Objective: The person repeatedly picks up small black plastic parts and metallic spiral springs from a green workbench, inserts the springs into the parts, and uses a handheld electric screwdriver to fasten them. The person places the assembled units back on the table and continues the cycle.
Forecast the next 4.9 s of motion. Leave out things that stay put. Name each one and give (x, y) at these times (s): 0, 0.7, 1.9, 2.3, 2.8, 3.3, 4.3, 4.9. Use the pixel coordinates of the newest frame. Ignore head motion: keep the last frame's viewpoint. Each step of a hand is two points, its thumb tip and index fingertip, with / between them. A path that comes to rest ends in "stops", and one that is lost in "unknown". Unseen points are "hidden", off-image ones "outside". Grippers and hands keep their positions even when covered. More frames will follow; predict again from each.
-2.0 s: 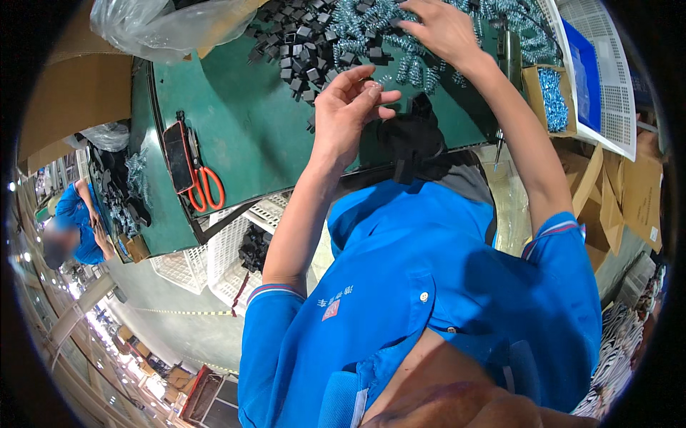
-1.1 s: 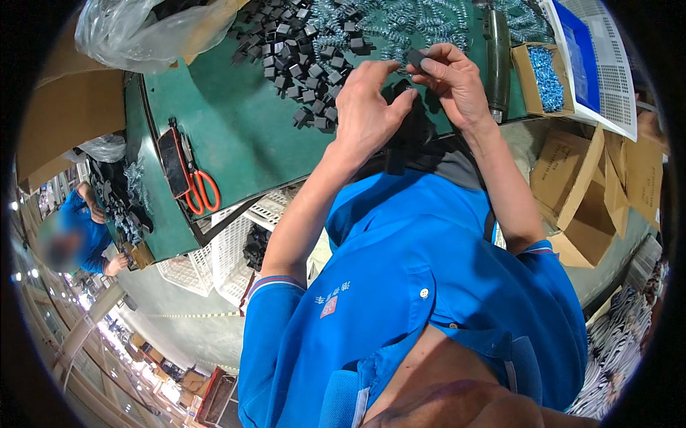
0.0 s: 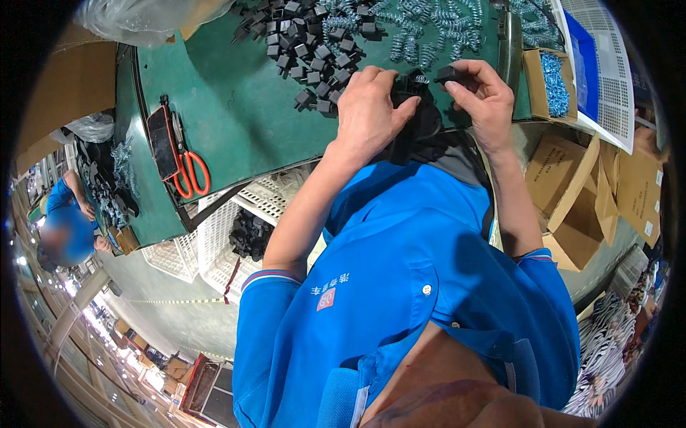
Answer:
dark green electric screwdriver: (511, 51) (511, 51) (511, 51) (511, 51) (512, 70) (517, 77) (542, 85) (542, 84)
round black plastic housing: (415, 117) (404, 115) (409, 127) (402, 129) (400, 115) (396, 115) (400, 108) (398, 109)
small black plastic cap: (447, 75) (423, 79) (417, 108) (419, 114) (438, 111) stops
left hand: (411, 103)/(395, 76) (387, 77)/(394, 79) (418, 125)/(412, 97) (414, 128)/(416, 100) (427, 123)/(436, 93) (425, 128)/(431, 108) (428, 123)/(435, 104) (428, 123)/(435, 104)
right hand: (448, 84)/(451, 68) (420, 82)/(429, 74) (428, 126)/(425, 106) (430, 126)/(425, 104) (494, 61)/(520, 51) (506, 62)/(512, 53) (520, 61)/(531, 25) (521, 65)/(534, 32)

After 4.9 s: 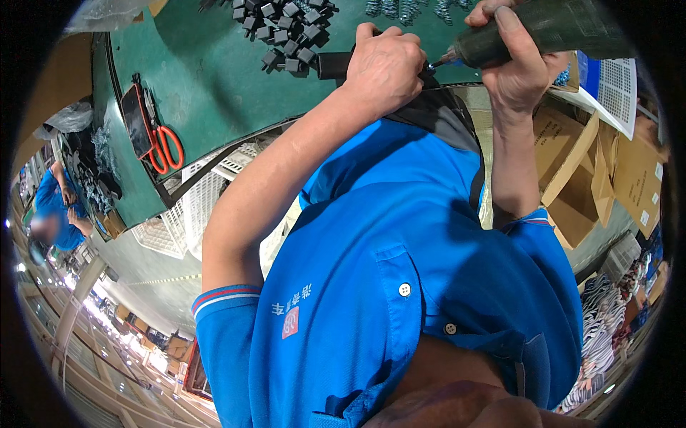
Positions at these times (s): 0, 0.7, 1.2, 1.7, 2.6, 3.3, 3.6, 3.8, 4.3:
dark green electric screwdriver: (541, 30) (541, 34) (585, 57) (515, 16) (505, 21) stops
round black plastic housing: hidden hidden hidden hidden outside (369, 96) (394, 51) (392, 58) (392, 58)
left hand: (411, 81)/(419, 61) (413, 84)/(417, 66) (423, 85)/(428, 61) (222, 201)/(219, 196) unknown
right hand: (515, 13)/outside (475, 36)/outside (534, 72)/outside (485, 28)/(500, 23) (555, 49)/(558, 56) (484, 117)/(481, 121) (482, 109)/(476, 115) (476, 111)/(471, 115) (476, 110)/(470, 111)

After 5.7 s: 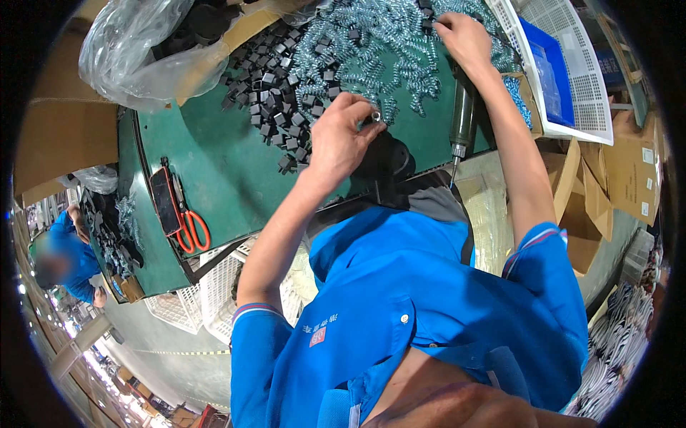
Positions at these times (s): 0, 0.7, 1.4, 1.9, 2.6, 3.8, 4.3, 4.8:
round black plastic housing: (381, 157) (381, 164) (381, 168) (380, 167) (383, 170) (378, 167) (375, 166) (361, 160)
small black plastic cap: (438, 26) (416, 71) (393, 116) (382, 125) (381, 129) (389, 148) (394, 148) (391, 143)
left hand: (379, 126)/(373, 112) (378, 133)/(371, 121) (382, 132)/(374, 121) (379, 138)/(360, 116) (379, 152)/(368, 137) (385, 160)/(385, 133) (385, 162)/(382, 140) (384, 157)/(381, 137)
right hand: (435, 24)/(441, 22) (420, 76)/(410, 56) (399, 123)/(386, 106) (388, 134)/(375, 107) (385, 133)/(384, 114) (404, 153)/(395, 139) (406, 152)/(399, 137) (447, 104)/(476, 88)

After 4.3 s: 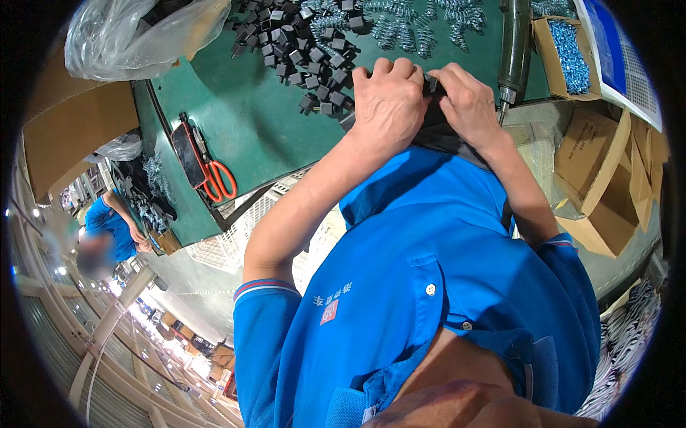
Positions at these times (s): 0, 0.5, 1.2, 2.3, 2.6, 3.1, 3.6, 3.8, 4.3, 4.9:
dark green electric screwdriver: (514, 45) (512, 33) (506, 26) (457, 6) (526, 11) (518, 43) stops
round black plastic housing: (407, 105) (391, 96) (394, 96) (392, 109) (388, 96) (252, 219) hidden hidden hidden hidden
round black plastic housing: hidden hidden hidden hidden hidden hidden hidden hidden outside (375, 96)
small blue screw: hidden (496, 130) (432, 82) (428, 78) (427, 77) hidden hidden hidden hidden hidden
left hand: (421, 100)/(417, 74) (420, 94)/(416, 71) (428, 93)/(421, 75) (421, 94)/(422, 71) (420, 95)/(416, 72) (264, 211)/(260, 204) outside unknown
right hand: (446, 90)/(437, 72) (493, 39)/(526, 26) (481, 12)/outside (416, 84)/(410, 52) (490, 44)/(508, 23) (569, 49)/(574, 45) (570, 51)/(574, 54) (580, 79)/(580, 78) (500, 152)/(498, 153) (502, 138)/(500, 142)

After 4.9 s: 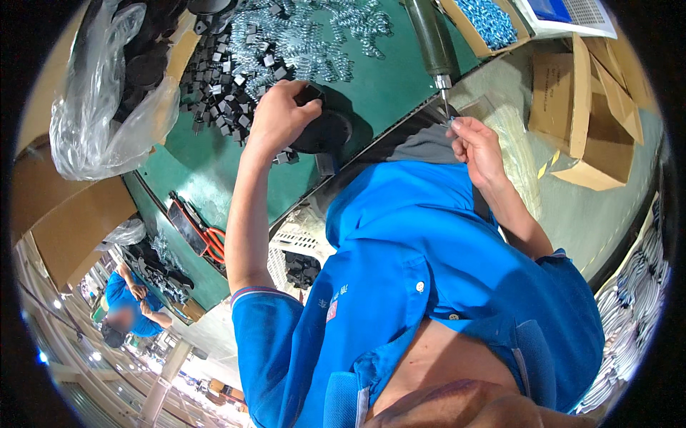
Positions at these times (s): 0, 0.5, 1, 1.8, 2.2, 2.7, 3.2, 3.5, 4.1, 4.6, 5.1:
round black plastic housing: (320, 131) (325, 128) (325, 128) (325, 128) (325, 128) (334, 126) (340, 127) (341, 123) (344, 123) (351, 120) (362, 118)
small black plastic cap: hidden hidden hidden hidden hidden outside outside (332, 65) (326, 73) (327, 79) (341, 85)
metal coil spring: hidden hidden (313, 53) (296, 64) (285, 77) (319, 90) (321, 89) (320, 85) (318, 85) hidden hidden
small blue screw: (450, 123) (451, 119) (448, 123) (447, 122) (436, 119) (436, 119) (436, 119) (436, 119) (436, 119) hidden hidden
left hand: (316, 103)/(307, 89) (354, 63)/(330, 56) (316, 56)/(313, 44) (295, 62)/(297, 56) (283, 78)/(288, 72) (323, 96)/(315, 87) (325, 96)/(314, 86) (324, 93)/(313, 84) (325, 93)/(314, 84) (332, 101)/(304, 80) (317, 107)/(326, 98)
right hand: (454, 122)/(453, 127) (456, 122)/(454, 124) (449, 126)/(449, 127) (454, 121)/(453, 124) (460, 84)/(465, 70) outside outside (344, 70)/(328, 56) (336, 78)/(322, 67) (328, 87)/(322, 71) (343, 85)/(336, 72)

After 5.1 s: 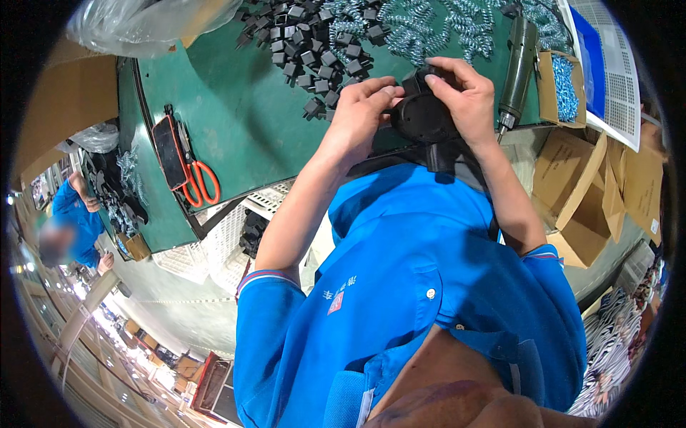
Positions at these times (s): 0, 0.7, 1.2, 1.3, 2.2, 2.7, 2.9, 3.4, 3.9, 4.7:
dark green electric screwdriver: (518, 70) (518, 70) (518, 70) (518, 70) (516, 60) (564, 88) (582, 94) (573, 84) (547, 62) (532, 42)
round black plastic housing: (426, 117) (421, 150) (418, 122) (424, 114) (406, 108) (396, 106) (394, 110) (398, 106) stops
small black plastic cap: (427, 77) (433, 111) (434, 88) (429, 85) (432, 90) (430, 90) (431, 87) (434, 92) (437, 93) hidden
small blue screw: hidden hidden hidden hidden (491, 152) (509, 170) (514, 144) (497, 127) (457, 105) hidden
left hand: (393, 85)/(397, 80) (405, 108)/(423, 100) (426, 91)/(423, 72) (430, 97)/(425, 65) (431, 105)/(428, 79) (427, 106)/(418, 83) (431, 105)/(422, 79) (430, 106)/(425, 86) (432, 106)/(429, 86) (432, 108)/(430, 91)
right hand: (429, 78)/(428, 64) (437, 125)/(439, 105) (436, 102)/(438, 84) (440, 98)/(439, 85) (495, 71)/(530, 56) (561, 88)/(556, 52) (585, 91)/(580, 56) (565, 76)/(560, 32) (511, 47)/(528, 2) (466, 88)/(448, 13)

